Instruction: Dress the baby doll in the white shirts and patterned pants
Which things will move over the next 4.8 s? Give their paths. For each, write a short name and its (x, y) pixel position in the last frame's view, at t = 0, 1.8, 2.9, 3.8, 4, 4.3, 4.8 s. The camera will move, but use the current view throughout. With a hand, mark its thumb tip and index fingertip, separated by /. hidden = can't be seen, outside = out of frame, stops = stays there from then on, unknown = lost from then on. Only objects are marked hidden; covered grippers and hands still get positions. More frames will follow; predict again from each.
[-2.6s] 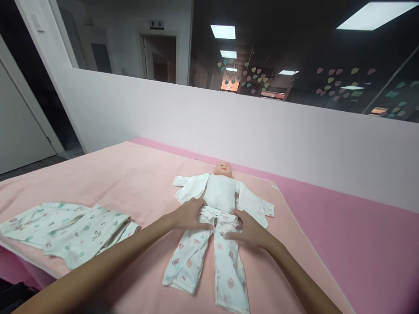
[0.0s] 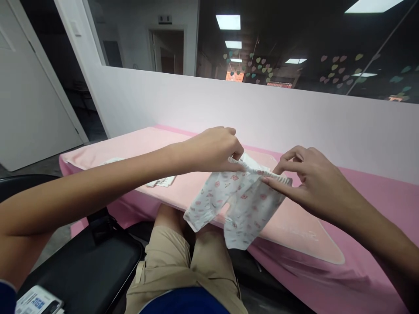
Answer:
baby doll: (230, 164) (230, 164) (232, 168) (239, 166) (232, 164) (232, 163) (229, 166)
pink-patterned baby pants: (239, 199) (158, 151) stops
white shirt with pink print: (243, 168) (243, 168) (243, 165) (225, 167) stops
left hand: (245, 169)/(231, 164) (145, 140)/(135, 140) (214, 151)/(214, 150) (212, 150)/(212, 153) unknown
right hand: (263, 179)/(276, 179) (238, 176)/(238, 181) (217, 155)/(218, 150) (232, 147)/(233, 143) (224, 146)/(226, 144) (239, 148)/(238, 148) (247, 161)/(247, 159)

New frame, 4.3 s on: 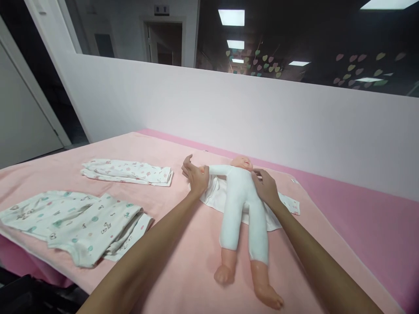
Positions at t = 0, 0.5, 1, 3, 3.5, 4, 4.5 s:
baby doll: (242, 196) (236, 197) (233, 199) outside outside outside outside
white shirt with pink print: (232, 197) (230, 195) (240, 203) (231, 197) (231, 197) (238, 197) (235, 193)
left hand: (204, 165)/(195, 154) (264, 192)/(264, 188) (257, 186)/(257, 177) (390, 248)/(354, 226) (366, 240)/(361, 225) (220, 209)/(212, 204) (207, 201)/(204, 202)
right hand: (253, 173)/(250, 172) (265, 193)/(264, 188) (274, 198)/(273, 190) unknown

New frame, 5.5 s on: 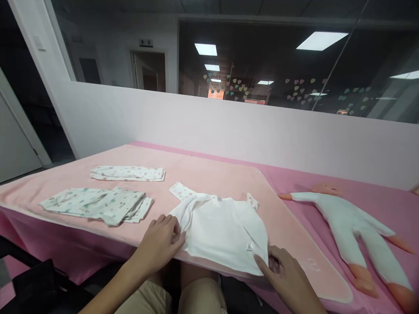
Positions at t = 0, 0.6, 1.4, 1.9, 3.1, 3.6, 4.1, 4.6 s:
white shirt with pink print: (221, 229) (220, 233) (217, 235) (215, 221) stops
left hand: (182, 230)/(176, 233) (196, 210)/(194, 213) unknown
right hand: (256, 254)/(268, 267) (250, 223)/(257, 230) (252, 204)/(251, 200) (285, 211)/(288, 210) (223, 207)/(219, 202) (210, 201)/(215, 203) (216, 204)/(221, 211) (209, 249)/(208, 248)

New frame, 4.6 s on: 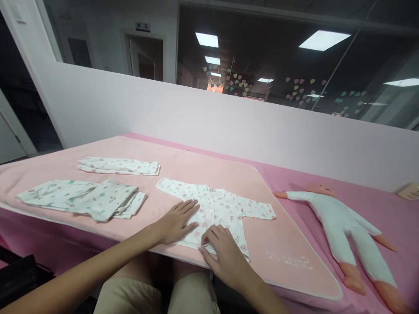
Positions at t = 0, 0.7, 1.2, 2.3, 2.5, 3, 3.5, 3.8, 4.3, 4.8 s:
white shirt with pink print: (213, 216) (213, 216) (213, 216) (213, 216) (213, 216) (211, 219) (209, 221) (209, 224) (212, 224) (214, 224)
left hand: (197, 224)/(202, 205) (192, 229)/(201, 211) (229, 199)/(223, 195) (227, 197)/(226, 193) (237, 214)/(234, 199) unknown
right hand: (204, 247)/(203, 246) (220, 252)/(216, 232) (219, 247)/(212, 230) (256, 244)/(255, 226) (272, 210)/(276, 215) (268, 202)/(275, 211) (208, 190)/(210, 191) (224, 183)/(222, 189) (228, 203)/(232, 202) (227, 201)/(238, 205)

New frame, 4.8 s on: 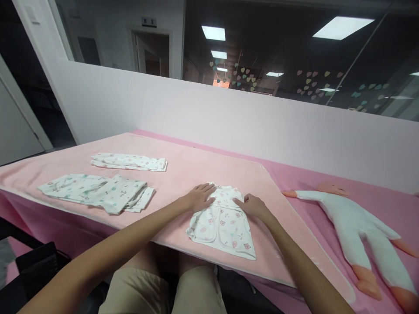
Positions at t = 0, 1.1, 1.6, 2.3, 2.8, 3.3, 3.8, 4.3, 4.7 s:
white shirt with pink print: (221, 222) (219, 221) (219, 220) (203, 211) (202, 213) (201, 210) (205, 209) (202, 209) (198, 216)
left hand: (215, 199)/(217, 187) (213, 189)/(215, 183) (220, 191)/(218, 194) (210, 187)/(205, 188) (208, 187)/(205, 185) (205, 197)/(207, 186) (211, 222)/(214, 205) (202, 206)/(201, 205) (200, 204)/(198, 201)
right hand: (233, 199)/(245, 203) (233, 200)/(240, 197) (229, 194)/(235, 197) (203, 231)/(197, 221) (206, 228)/(197, 221) (201, 237)/(194, 227) (209, 188)/(214, 190) (205, 182)/(206, 181) (202, 197)/(204, 197)

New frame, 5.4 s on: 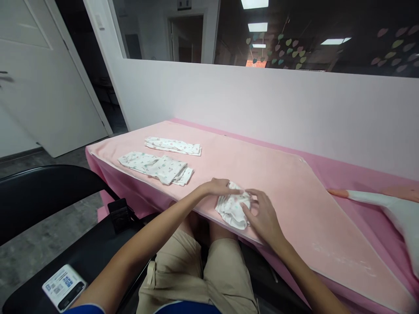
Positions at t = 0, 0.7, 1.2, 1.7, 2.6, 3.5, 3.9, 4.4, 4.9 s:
white shirt with pink print: (234, 207) (226, 185) hidden hidden (181, 148) stops
white shirt with green print: (174, 171) (174, 171) (174, 171) (174, 171) (174, 171) (184, 181) (242, 244) (251, 247) (244, 239)
left hand: (238, 190)/(231, 191) (228, 181)/(228, 170) unknown
right hand: (242, 204)/(245, 191) (244, 193)/(247, 186) (235, 234)/(235, 230) (213, 251)/(210, 251) (213, 258)/(209, 259) (219, 250)/(229, 228) (233, 257)/(240, 216) (259, 223)/(265, 199) (260, 229)/(249, 217)

